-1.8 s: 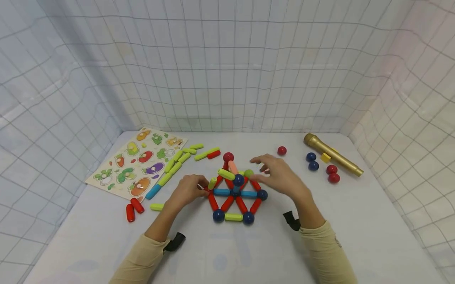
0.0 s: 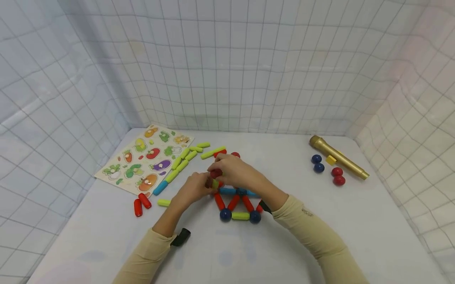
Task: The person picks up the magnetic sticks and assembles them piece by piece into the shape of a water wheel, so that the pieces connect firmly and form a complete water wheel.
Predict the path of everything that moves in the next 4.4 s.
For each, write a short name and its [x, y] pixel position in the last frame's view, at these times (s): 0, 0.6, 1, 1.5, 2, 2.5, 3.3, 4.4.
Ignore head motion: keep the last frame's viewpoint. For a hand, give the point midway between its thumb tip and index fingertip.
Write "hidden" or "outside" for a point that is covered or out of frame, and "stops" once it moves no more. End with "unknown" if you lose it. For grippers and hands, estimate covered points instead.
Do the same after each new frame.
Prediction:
red magnetic ball: [215, 173] [216, 175] [215, 176] [227, 159] stops
lime green magnetic stick: [164, 203] [164, 203] [164, 203] [164, 203] [168, 204] [176, 202] [228, 175] [228, 175]
red magnetic stick: [145, 200] [145, 200] [145, 200] [145, 200] [145, 200] [145, 200] [145, 200] [159, 184]
left hand: [208, 188] [208, 189] [207, 188] [215, 171] [175, 195] [177, 200] [219, 173] [160, 186]
right hand: [206, 177] [234, 180] [239, 183] [234, 183] stops

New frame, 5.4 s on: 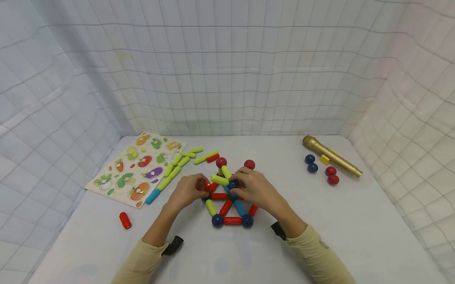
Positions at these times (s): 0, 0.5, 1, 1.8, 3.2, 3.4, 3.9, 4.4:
red magnetic ball: [221, 163] [221, 163] [221, 163] [221, 163] [234, 159] [243, 161] stops
lime green magnetic stick: [220, 180] [220, 180] [220, 180] hidden [221, 175] [224, 172] stops
red magnetic stick: [208, 188] [207, 188] [209, 188] [205, 187] [211, 177] [218, 170] stops
red magnetic ball: [331, 171] [325, 166] [319, 161] [202, 177] [209, 168] [217, 163] stops
red magnetic stick: [125, 220] [125, 220] [125, 220] [125, 220] [125, 220] [125, 220] [125, 220] [139, 212]
left hand: [202, 189] [200, 194] [200, 195] [201, 193] [203, 182] [209, 176] [137, 201] [142, 208]

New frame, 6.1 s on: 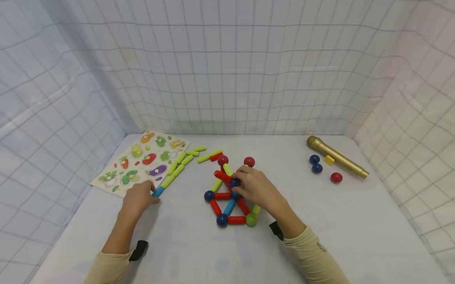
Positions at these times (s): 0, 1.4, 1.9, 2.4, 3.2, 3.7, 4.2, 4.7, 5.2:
blue magnetic stick: [158, 192] [199, 183] [210, 187] [208, 188] stops
red magnetic ball: [336, 177] [336, 177] [336, 177] [332, 178] [209, 167] [203, 176] [203, 171] [198, 181] [203, 189]
left hand: [151, 196] [192, 185] [204, 189] [203, 193] stops
right hand: [225, 185] [225, 185] [225, 183] [320, 164] [206, 169] [195, 177] [197, 172] [192, 184] [219, 174]

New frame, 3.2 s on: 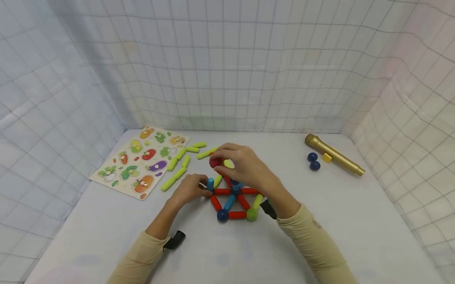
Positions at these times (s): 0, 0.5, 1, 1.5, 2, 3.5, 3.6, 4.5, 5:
blue magnetic stick: [210, 184] [210, 184] [210, 183] [208, 186] [208, 185] [209, 194] stops
red magnetic ball: [216, 162] [208, 171] [208, 166] [202, 176] [207, 184] stops
lime green magnetic stick: [168, 184] [168, 184] [168, 184] [168, 184] [168, 184] hidden hidden hidden [207, 169]
left hand: [204, 190] [205, 189] [205, 190] [203, 188] [202, 190] [187, 186] unknown
right hand: [210, 164] [197, 173] [199, 168] [194, 179] [221, 170] [255, 176] stops

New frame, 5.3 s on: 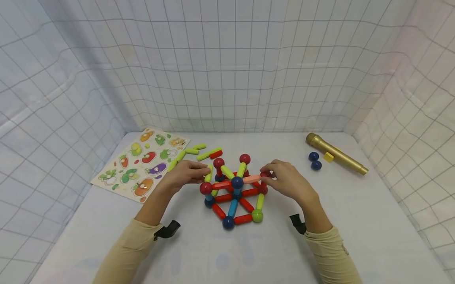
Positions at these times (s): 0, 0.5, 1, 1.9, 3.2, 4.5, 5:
magnetic stick-and-ball wheel structure: [236, 193] [236, 193] [236, 192] [239, 189] [240, 189] [240, 191] [241, 183]
red magnetic ball: [245, 159] [245, 159] [245, 159] [225, 158] [225, 159] [220, 165] [215, 175]
lime green magnetic stick: [227, 173] [227, 173] [227, 173] [227, 179] [229, 180] [230, 185] [240, 182]
red magnetic stick: [219, 171] [219, 171] [219, 171] [211, 187] [213, 189] [215, 198] [235, 205]
red magnetic ball: [219, 163] [219, 163] [219, 163] [210, 179] [213, 181] [215, 190] [236, 196]
red magnetic stick: [222, 185] [222, 185] [222, 185] [235, 191] [238, 191] [243, 194] [255, 179]
blue magnetic stick: [208, 197] [208, 197] [208, 197] [227, 213] [231, 214] [240, 219] [264, 198]
red magnetic ball: [205, 189] [205, 189] [205, 189] [226, 204] [231, 206] [241, 210] [267, 189]
lime green magnetic stick: [208, 174] [212, 175] [213, 174] [219, 190] [222, 192] [228, 200] [252, 192]
lime green magnetic stick: hidden hidden hidden hidden [213, 167] [218, 178] [225, 185]
lime green magnetic stick: [172, 166] [172, 166] [172, 166] [172, 166] [172, 166] [172, 166] [183, 164]
right hand: [253, 177] [253, 177] [245, 209] [254, 191] [256, 189] [254, 207] [257, 182]

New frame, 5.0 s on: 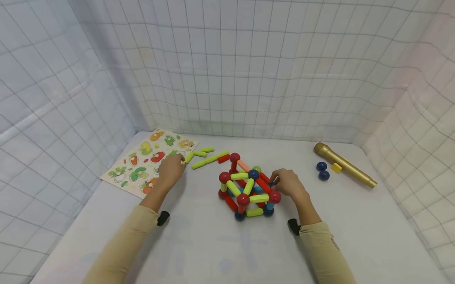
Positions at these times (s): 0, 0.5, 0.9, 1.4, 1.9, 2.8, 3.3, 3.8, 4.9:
magnetic stick-and-ball wheel structure: [248, 188] [248, 187] [249, 187] [248, 188] [249, 190] [243, 199] [242, 196] [243, 181] [242, 186]
red magnetic ball: [225, 177] [225, 177] [225, 177] [225, 177] [224, 186] [222, 202] [222, 202] [223, 203] [226, 216]
lime green magnetic stick: [248, 187] [248, 187] [248, 187] [248, 187] [250, 190] [250, 197] [249, 193] [249, 193] [249, 210]
red magnetic stick: [242, 209] [242, 209] [242, 209] [242, 209] [247, 214] [252, 221] [253, 217] hidden hidden
red magnetic ball: [243, 200] [243, 200] [243, 200] [243, 200] [249, 205] [254, 211] [255, 208] [256, 209] [255, 216]
red magnetic stick: [264, 185] [264, 185] [264, 185] [264, 185] [264, 185] [260, 186] [257, 182] [259, 180] [259, 203]
blue magnetic stick: [271, 206] [271, 206] [271, 206] [271, 206] [274, 204] hidden hidden hidden [271, 190]
red magnetic ball: [274, 196] [274, 196] [274, 196] [274, 196] [278, 195] [276, 190] [274, 186] [275, 183] [274, 203]
lime green magnetic stick: [259, 198] [259, 198] [259, 198] [259, 198] [264, 199] [266, 200] [264, 196] [265, 195] [263, 210]
lime green magnetic stick: [233, 188] [233, 188] [233, 188] [233, 188] [236, 195] [238, 206] [239, 204] [239, 206] [241, 214]
lime green magnetic stick: [193, 164] [205, 163] [215, 162] [226, 167] [228, 173] [219, 188] [218, 187] [217, 188] [220, 210]
left hand: [180, 165] [176, 163] [205, 156] [218, 164] [221, 171] [205, 182] [208, 185] [211, 169] [208, 171]
right hand: [264, 187] [264, 185] [264, 185] [263, 185] [260, 182] [262, 193] [256, 189] [258, 172] [259, 171]

